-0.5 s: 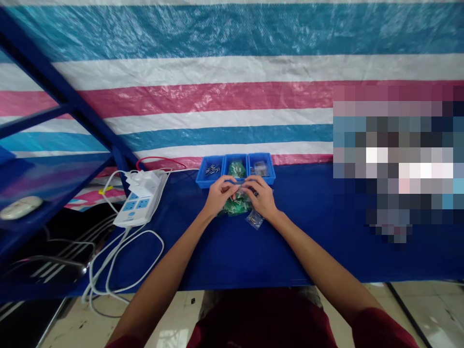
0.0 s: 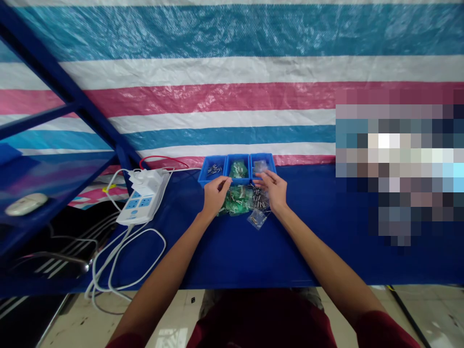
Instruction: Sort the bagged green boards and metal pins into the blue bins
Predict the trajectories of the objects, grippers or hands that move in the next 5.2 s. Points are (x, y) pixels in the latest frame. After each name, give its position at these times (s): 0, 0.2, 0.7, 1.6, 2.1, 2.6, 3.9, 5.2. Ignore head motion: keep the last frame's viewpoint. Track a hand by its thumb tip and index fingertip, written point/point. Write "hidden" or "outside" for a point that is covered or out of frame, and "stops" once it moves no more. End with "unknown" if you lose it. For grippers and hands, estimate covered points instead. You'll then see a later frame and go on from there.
small metal pin: hidden hidden hidden (240, 184) (239, 188) (241, 187) (241, 187) (216, 170)
left hand: (231, 181)/(232, 183) (229, 185)/(231, 184) (231, 196)/(227, 198) (238, 187)/(238, 185) (239, 188)/(238, 186) (239, 187)/(235, 196) (239, 187)/(238, 189) (214, 176)/(216, 170)
right hand: (261, 174)/(261, 171) (261, 175)/(263, 166) (254, 186)/(248, 185) (249, 185)/(244, 183) (243, 191)/(239, 191) (247, 186)/(244, 191) (245, 188)/(247, 199) (246, 187)/(247, 199)

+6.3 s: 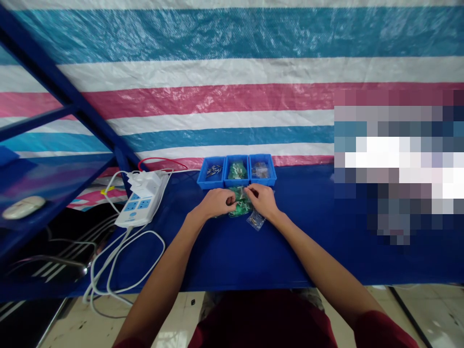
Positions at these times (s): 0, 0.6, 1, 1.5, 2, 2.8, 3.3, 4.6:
left hand: (232, 204)/(230, 206) (235, 186)/(236, 189) (237, 187)/(238, 191) (237, 187)/(234, 196) (237, 188)/(234, 198) (240, 190)/(236, 187) (239, 188)/(237, 192) (233, 193)/(234, 196)
right hand: (246, 189)/(247, 195) (245, 189)/(242, 188) (244, 189)/(242, 191) (245, 188)/(244, 189) (244, 190)/(244, 198) (247, 188)/(242, 188) (247, 189)/(243, 191) (239, 204)/(241, 203)

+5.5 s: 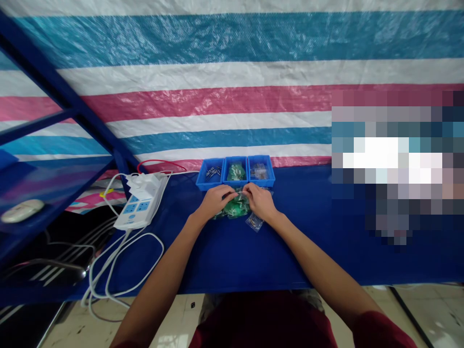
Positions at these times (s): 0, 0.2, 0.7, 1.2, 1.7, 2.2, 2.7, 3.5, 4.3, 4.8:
small metal pins: (239, 192) (239, 191) (240, 190) (237, 183) (240, 187) (238, 187) (238, 182) (237, 191) (218, 180) (209, 176)
left hand: (237, 194)/(235, 198) (238, 193)/(234, 200) (239, 192)/(234, 198) (233, 187)/(236, 186) (238, 190)/(238, 192) (236, 188)/(235, 190) (233, 187)/(237, 183) (236, 189)/(234, 188) (217, 181)/(219, 183) (208, 179)/(208, 176)

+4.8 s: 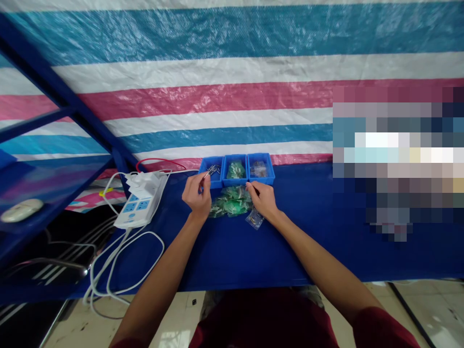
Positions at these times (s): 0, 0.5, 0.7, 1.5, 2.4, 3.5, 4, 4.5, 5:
bagged green circuit board: hidden hidden hidden (237, 196) (237, 195) (240, 185) stops
left hand: (207, 177)/(208, 174) (210, 175)/(207, 172) (219, 180)/(219, 181) (235, 200)/(233, 200) (234, 199)/(235, 201) (234, 189)/(234, 181) (237, 188)/(231, 194) (235, 186)/(229, 197) (233, 186)/(235, 185)
right hand: (248, 185)/(247, 194) (246, 186)/(246, 196) (242, 192)/(243, 197) (240, 201)/(240, 202) (238, 200)/(238, 191) (248, 185)/(243, 186) (246, 186)/(242, 186) (249, 186)/(242, 181) (246, 187)/(243, 188)

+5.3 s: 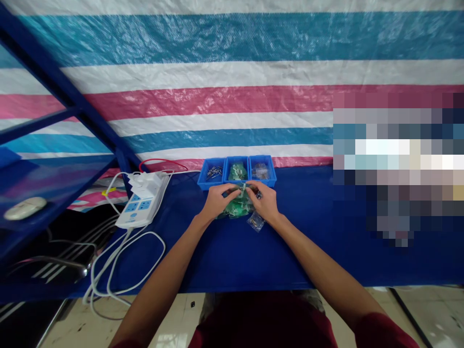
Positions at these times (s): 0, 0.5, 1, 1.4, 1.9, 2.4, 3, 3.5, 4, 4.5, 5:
bagged green circuit board: (243, 189) (241, 187) (237, 169) (238, 170) (238, 170) (238, 170) (238, 170) (238, 170) (238, 170) (238, 170) hidden
bagged green circuit board: hidden hidden (231, 195) (230, 195) (240, 187) (241, 187) (242, 188) (240, 190) (242, 190) (241, 187) (237, 170)
left hand: (241, 193)/(238, 191) (238, 189)/(237, 188) (230, 166)/(227, 165) (227, 197)/(235, 192) (237, 184)/(237, 183) (238, 189)/(233, 178) (239, 190)/(235, 188) (236, 187)/(238, 187) (239, 188)/(235, 183) (238, 189)/(236, 189) (233, 169)/(229, 159)

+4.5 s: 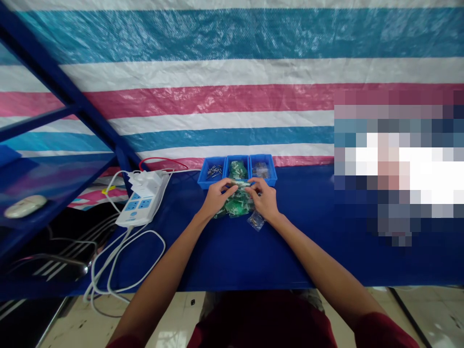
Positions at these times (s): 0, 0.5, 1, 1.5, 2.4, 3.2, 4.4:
bagged green circuit board: (241, 187) (238, 170) stops
left hand: (239, 188)/(236, 188) (233, 168)/(229, 158) (227, 193)/(226, 192) (226, 192)/(225, 192) (239, 190)/(239, 189) (238, 190)/(238, 191) (242, 192)/(240, 190)
right hand: (248, 187)/(247, 184) (254, 184)/(248, 184) (252, 187)/(246, 186) (251, 188)/(245, 187) (247, 187)/(243, 190) (244, 190)/(245, 198) (251, 185)/(249, 194)

